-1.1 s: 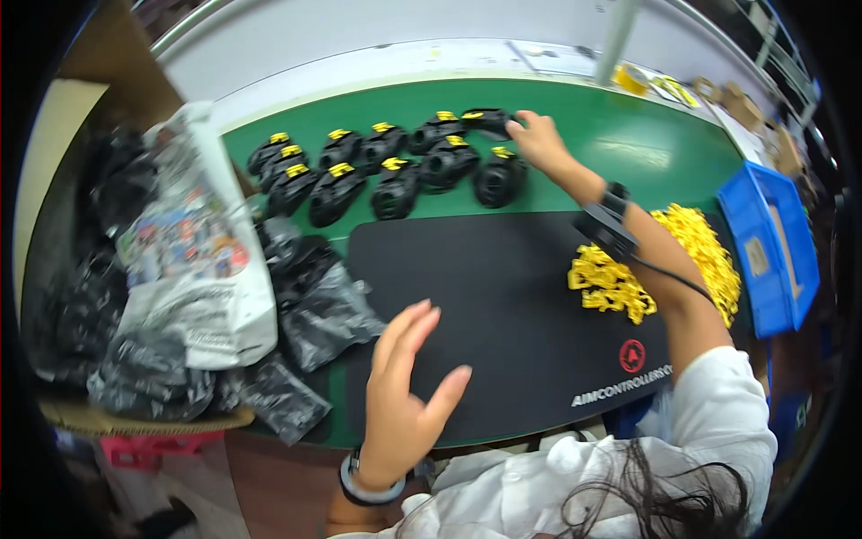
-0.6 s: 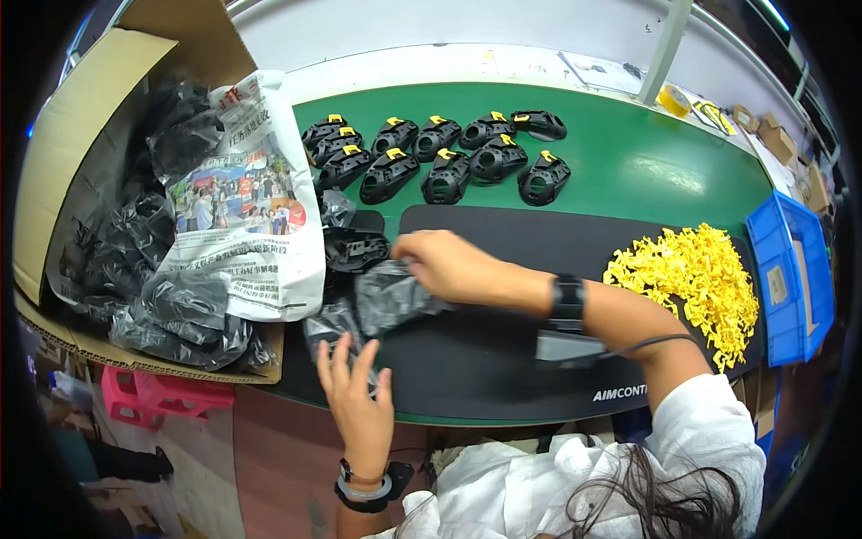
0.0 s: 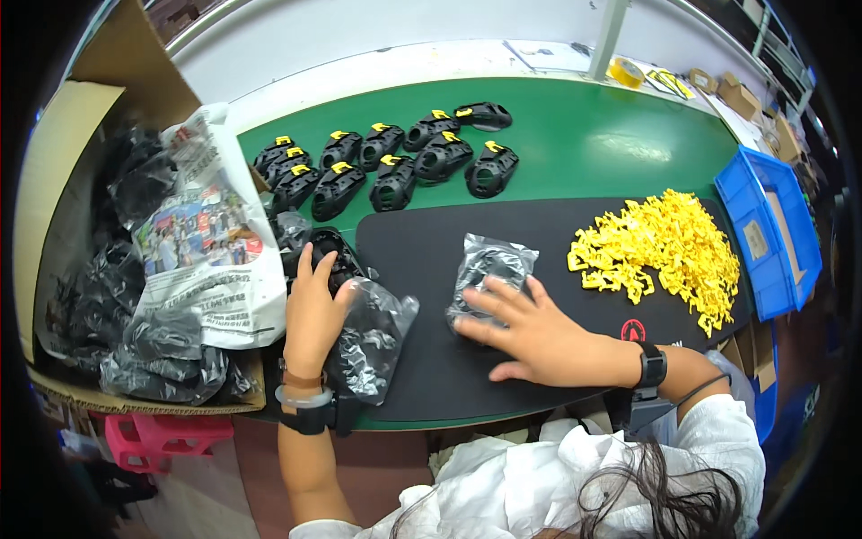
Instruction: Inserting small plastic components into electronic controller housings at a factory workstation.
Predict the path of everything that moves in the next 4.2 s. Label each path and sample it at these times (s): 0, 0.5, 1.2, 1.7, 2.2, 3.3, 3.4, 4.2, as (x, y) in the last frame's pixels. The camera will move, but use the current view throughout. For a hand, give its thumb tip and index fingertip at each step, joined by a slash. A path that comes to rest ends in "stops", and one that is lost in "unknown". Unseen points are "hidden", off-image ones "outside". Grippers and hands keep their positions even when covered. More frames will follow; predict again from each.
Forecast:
clear plastic bag: (492, 280) (553, 276) (601, 308) (581, 376) (500, 322) (475, 359) (474, 363) (476, 354)
black housing in clear bag: (373, 340) (373, 340) (540, 319) (592, 288) stops
black controller housing: (334, 256) (529, 255) stops
black controller housing: hidden (336, 276) (336, 276) (365, 281) (469, 272) stops
left hand: (349, 289)/(329, 256) (437, 359)/(411, 296) (467, 372)/(455, 333) (356, 330)/(348, 307) (414, 270)/(413, 233) (294, 189)/(283, 181) (289, 196)/(275, 185) (328, 221)/(309, 188)
right hand: (493, 357)/(470, 309) (577, 259)/(584, 262) (572, 261)/(569, 268) (554, 338)/(551, 315) (512, 324)/(518, 311) (492, 364)/(490, 346) (491, 369)/(488, 351) (492, 358)/(492, 343)

